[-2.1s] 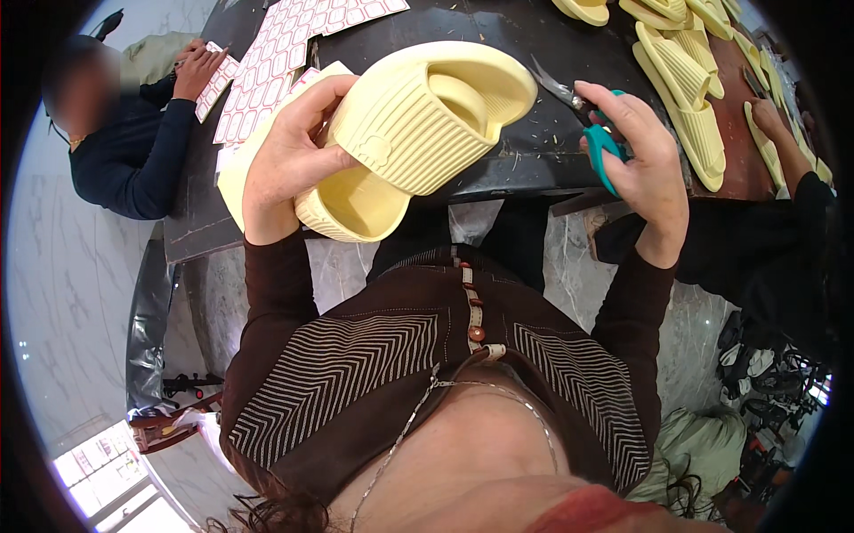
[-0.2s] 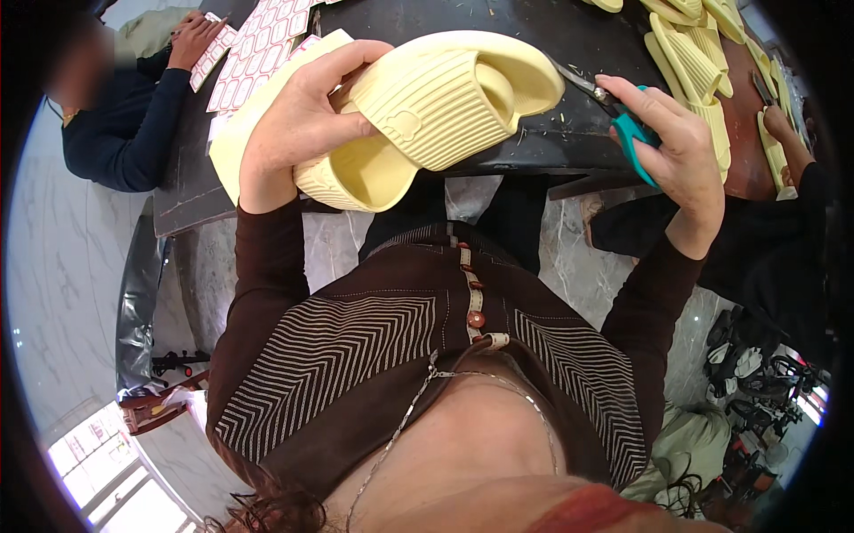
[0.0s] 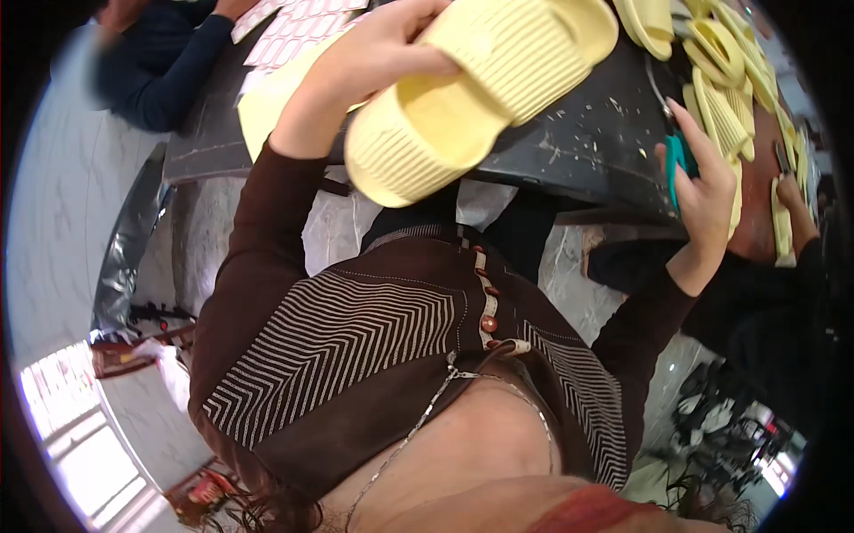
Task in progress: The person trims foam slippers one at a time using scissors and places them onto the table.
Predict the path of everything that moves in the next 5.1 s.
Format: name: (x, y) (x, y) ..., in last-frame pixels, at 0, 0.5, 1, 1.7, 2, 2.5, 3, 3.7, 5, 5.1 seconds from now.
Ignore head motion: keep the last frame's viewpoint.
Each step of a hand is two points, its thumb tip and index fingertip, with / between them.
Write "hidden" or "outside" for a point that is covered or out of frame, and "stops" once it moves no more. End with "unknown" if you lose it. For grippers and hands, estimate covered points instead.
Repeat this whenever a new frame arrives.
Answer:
teal-handled scissors: (674, 136) (664, 140) (647, 133) (641, 132) (635, 128) (621, 116) (627, 125) (634, 127) (642, 123) (643, 115)
nested pair of yellow slippers: (474, 87) (515, 51) (519, 42) (516, 27) (528, 21) outside hidden hidden hidden hidden
left hand: (462, 65)/(479, 26) (481, 8)/(492, 14) (480, 10)/(486, 9) outside outside/(466, 0) unknown
right hand: (664, 148)/(664, 102) (656, 155)/(663, 109) (637, 145)/(645, 104) (624, 146)/(638, 107) (628, 140)/(643, 106) (616, 131)/(636, 104) (624, 139)/(645, 112) (628, 140)/(645, 112) (635, 135)/(651, 108) (638, 132)/(653, 103)

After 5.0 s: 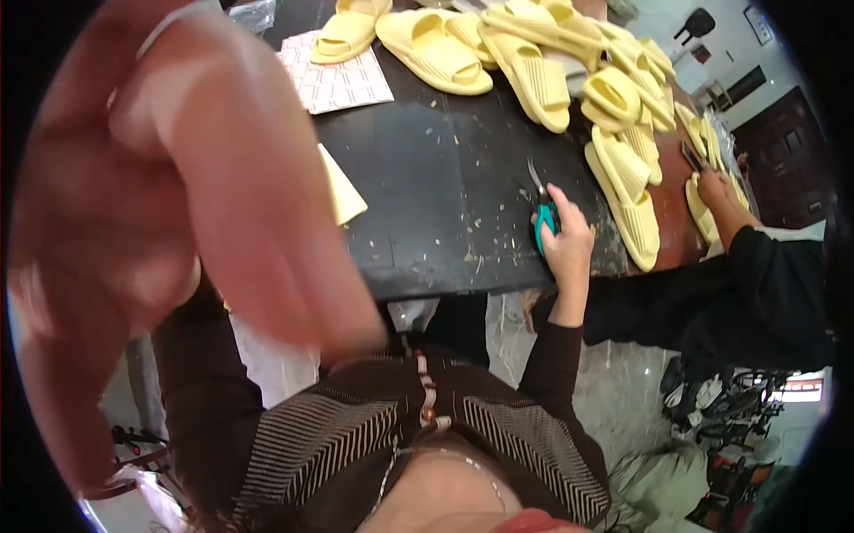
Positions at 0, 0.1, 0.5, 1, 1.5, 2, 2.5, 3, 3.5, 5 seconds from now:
teal-handled scissors: (544, 204) (545, 196) (540, 207) (541, 206) (554, 203) (508, 203) (498, 205) (497, 205) (498, 204) (517, 216)
nested pair of yellow slippers: (434, 51) (434, 51) (434, 51) (435, 58) (454, 83) (417, 138) (413, 150) (416, 151) hidden (415, 163)
left hand: (165, 36)/outside (181, 44)/outside (394, 12)/(392, 13) (438, 59)/(422, 57) (450, 85)/(426, 88) (432, 147)/(422, 137) (431, 165)/(424, 152) (433, 168)/(426, 155) unknown
right hand: (540, 217)/(550, 187) (542, 212)/(552, 182) (537, 219)/(547, 189) (535, 215)/(547, 184) (538, 215)/(557, 185) (496, 222)/(509, 188) (484, 224)/(500, 193) (486, 223)/(499, 192) (486, 223)/(501, 192) (495, 233)/(504, 206)

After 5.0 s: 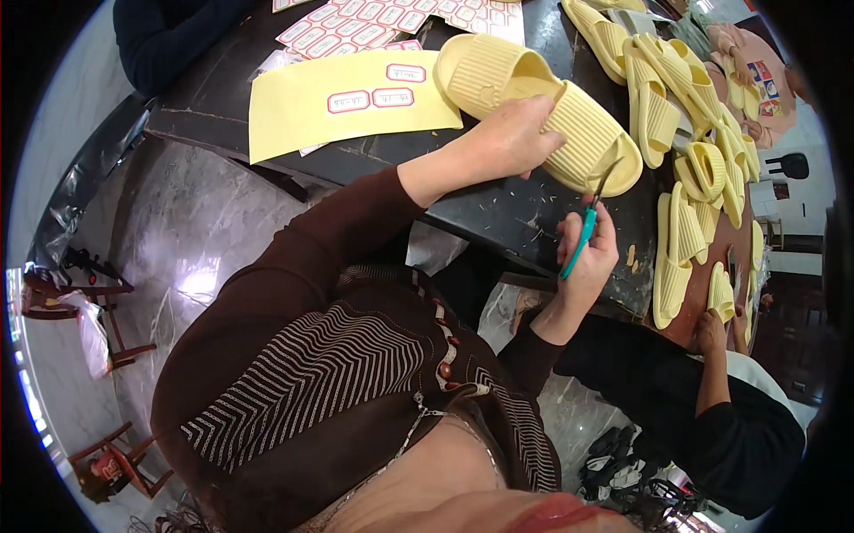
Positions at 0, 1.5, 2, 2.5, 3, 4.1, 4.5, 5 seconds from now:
teal-handled scissors: (591, 211) (637, 161) (635, 172) (628, 175) (622, 174) (633, 180) (635, 176) (643, 177)
nested pair of yellow slippers: (540, 112) (563, 190) (557, 203) (548, 200) (544, 198) (553, 206) stops
left hand: (562, 140)/(548, 130) (510, 81)/(521, 81) (525, 100)/(529, 102) (527, 99)/(532, 104) (526, 97)/(529, 102) (521, 94)/(532, 91) (518, 87)/(526, 80) unknown
right hand: (566, 214)/(583, 196) (647, 189)/(645, 138) (644, 205)/(639, 152) (637, 207)/(630, 154) (634, 198)/(625, 157) (636, 211)/(639, 158) (642, 203)/(643, 153) (645, 204)/(649, 155)

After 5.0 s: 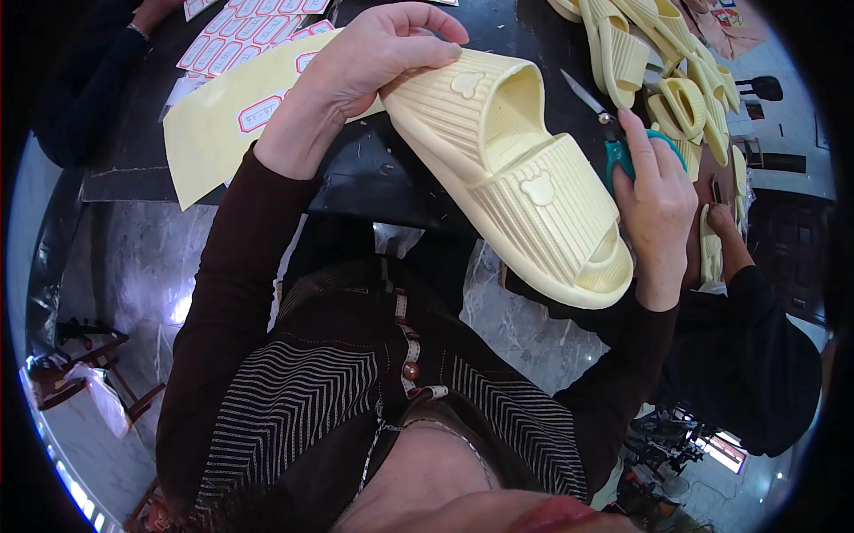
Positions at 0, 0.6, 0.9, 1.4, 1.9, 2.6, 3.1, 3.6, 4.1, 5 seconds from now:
teal-handled scissors: (615, 132) (600, 129) (599, 127) (606, 129) (598, 138) (584, 128) (582, 136) (578, 140) (576, 139) (571, 149)
nested pair of yellow slippers: (512, 174) (509, 172) (511, 170) (506, 172) (501, 180) (481, 211) (478, 217) (477, 220) (472, 220) (461, 225)
right hand: (620, 161)/(620, 108) (611, 158)/(604, 103) (616, 153)/(606, 102) (622, 153)/(612, 102) (616, 162)/(607, 113) (606, 147)/(581, 103) (608, 151)/(579, 108) (605, 154)/(576, 114) (601, 152)/(572, 112) (597, 160)/(567, 122)

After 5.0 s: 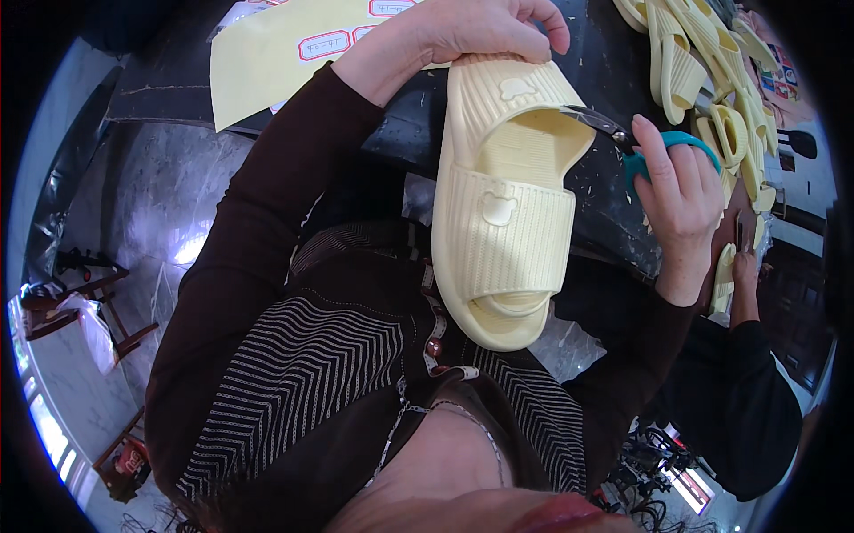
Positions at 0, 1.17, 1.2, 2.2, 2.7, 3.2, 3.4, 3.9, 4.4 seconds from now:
teal-handled scissors: (631, 144) (620, 148) (620, 148) (621, 146) (620, 144) (616, 150) (617, 148) (681, 195) (622, 143)
nested pair of yellow slippers: (511, 195) (507, 195) (507, 195) (511, 193) (512, 193) (507, 194) (506, 191) (569, 46) (562, 42)
left hand: (542, 58)/(556, 53) (540, 61)/(551, 54) (539, 61)/(550, 54) (537, 56)/(548, 52) (537, 57)/(550, 51) (541, 62)/(552, 53) (543, 58)/(554, 51) (534, 28)/(559, 9) outside
right hand: (650, 161)/(635, 117) (640, 166)/(623, 123) (640, 167)/(623, 123) (638, 168)/(626, 119) (637, 164)/(623, 120) (634, 166)/(619, 123) (636, 164)/(619, 123) (656, 194)/(682, 179) (598, 151)/(623, 127)

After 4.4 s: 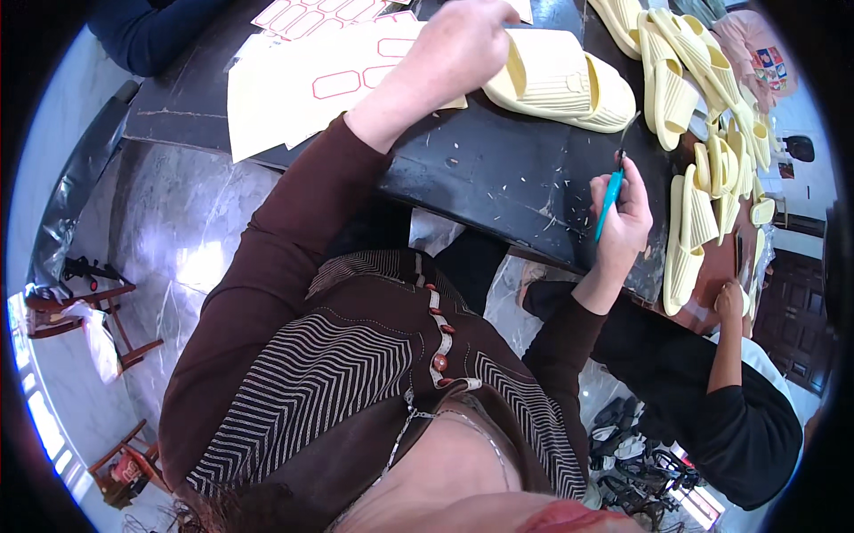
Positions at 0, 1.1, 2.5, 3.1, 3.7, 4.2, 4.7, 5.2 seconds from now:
teal-handled scissors: (618, 173) (619, 180) (651, 227) (622, 200) (629, 202) (629, 213) (632, 211) (628, 199)
nested pair of yellow slippers: (558, 80) (583, 97) (613, 86) (772, 161) (755, 144) stops
left hand: (496, 25)/outside (549, 74)/(549, 55) (523, 80)/(545, 53) (764, 139)/(766, 140) (709, 38)/(708, 33) outside outside outside
right hand: (594, 182)/(618, 157) (607, 198)/(634, 160) (629, 221)/(657, 208) (613, 209)/(638, 192) (617, 208)/(642, 193) (617, 217)/(644, 201) (618, 218)/(646, 199) (617, 205)/(643, 189)

